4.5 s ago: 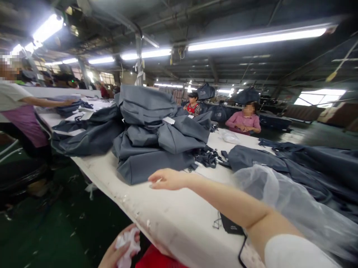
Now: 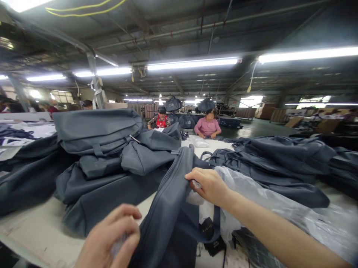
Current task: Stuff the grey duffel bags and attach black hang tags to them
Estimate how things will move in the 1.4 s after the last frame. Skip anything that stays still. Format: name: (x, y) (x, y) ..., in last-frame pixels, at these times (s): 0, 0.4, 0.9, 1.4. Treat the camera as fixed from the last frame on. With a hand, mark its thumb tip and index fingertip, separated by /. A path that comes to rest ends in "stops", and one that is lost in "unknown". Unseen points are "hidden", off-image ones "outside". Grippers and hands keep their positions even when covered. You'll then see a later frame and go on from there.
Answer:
grey duffel bag: (171, 212) (170, 230) (170, 236) (165, 223)
left hand: (138, 231)/(140, 241) (184, 151)/(176, 158) (157, 205)/(143, 215) (114, 260)/(117, 243)
right hand: (191, 181)/(185, 179) (195, 183)/(190, 181) (201, 174)/(197, 172) (199, 178)/(196, 177)

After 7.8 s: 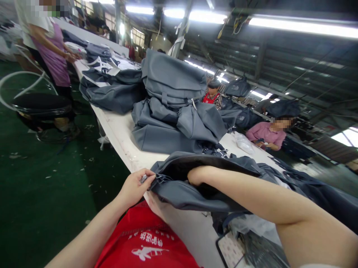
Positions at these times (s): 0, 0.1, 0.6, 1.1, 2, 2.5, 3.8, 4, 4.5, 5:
grey duffel bag: (193, 185) (196, 183) (199, 183) (198, 186) (200, 186) (207, 186) (215, 196) (219, 192) (221, 189) (212, 191)
small crumpled white cloth: (144, 179) (148, 177) (153, 169) (145, 177) (150, 185) (177, 177) (234, 178) (245, 178) hidden hidden
left hand: (154, 177)/(154, 178) (157, 175)/(157, 178) (155, 157)/(157, 162) (156, 176)/(154, 178) (154, 180)/(154, 180) (182, 181)/(186, 165) (211, 186)/(213, 184) (250, 180)/(249, 180) (277, 184)/(264, 182) (273, 183)/(261, 178)

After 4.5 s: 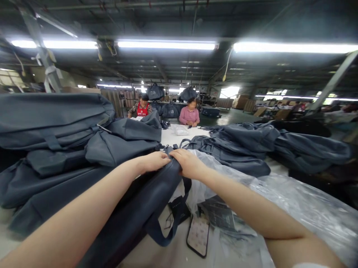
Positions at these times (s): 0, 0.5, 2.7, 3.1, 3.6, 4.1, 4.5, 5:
grey duffel bag: (137, 208) (127, 220) (106, 189) stops
black and white hang tag set: hidden hidden (167, 203) (154, 223) (147, 228) (146, 235) (143, 244) (143, 236)
small crumpled white cloth: hidden hidden (71, 232) (143, 228) (139, 230) (134, 232) (131, 233) hidden
left hand: (174, 163)/(170, 167) (171, 164)/(167, 165) (82, 221)/(86, 212) (155, 229)/(155, 208) (147, 226)/(154, 219) (141, 234)/(148, 229) (140, 238)/(145, 223) (138, 236)/(141, 237)
right hand: (178, 170)/(169, 157) (173, 168)/(167, 159) (176, 194)/(174, 197) (165, 193)/(164, 198) (166, 192)/(166, 196) (157, 209)/(158, 219) (153, 235)/(159, 233) (160, 231)/(163, 233)

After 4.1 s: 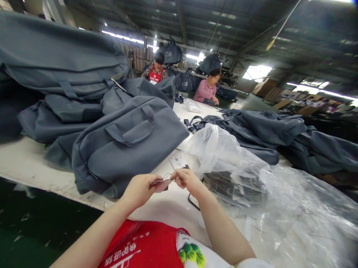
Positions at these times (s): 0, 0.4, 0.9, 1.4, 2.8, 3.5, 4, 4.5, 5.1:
black and white hang tag set: (162, 185) (160, 191) (160, 185) (151, 196) (156, 193) (152, 207) (134, 212) (92, 235) (30, 175)
left hand: (158, 184)/(163, 182) (158, 186)/(162, 177) (157, 185)/(158, 186) (163, 183)/(160, 188) (159, 177)/(155, 183) (160, 177)/(162, 178) (144, 177)/(145, 185) (114, 192)/(119, 205) (54, 133)/(55, 150)
right hand: (174, 169)/(172, 177) (167, 187)/(173, 187) (174, 186)/(176, 187) (169, 195)/(170, 196) (164, 186)/(167, 194) (158, 196)/(160, 203) (158, 198)/(148, 185) (124, 181)/(113, 167) (118, 123)/(120, 116)

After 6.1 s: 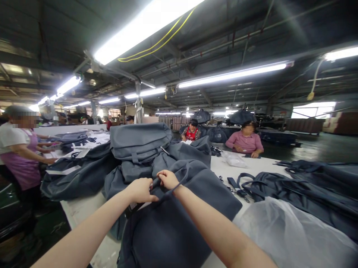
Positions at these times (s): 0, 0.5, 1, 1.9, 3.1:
black and white hang tag set: (136, 208) (142, 212) (143, 209) (141, 201) hidden
left hand: (157, 195)/(152, 189) (158, 190)/(158, 187) (156, 192)/(158, 185) (152, 179)/(153, 187) unknown
right hand: (159, 175)/(156, 176) (165, 173)/(162, 173) (161, 184)/(153, 179) (165, 175)/(167, 180) (160, 225)/(159, 211)

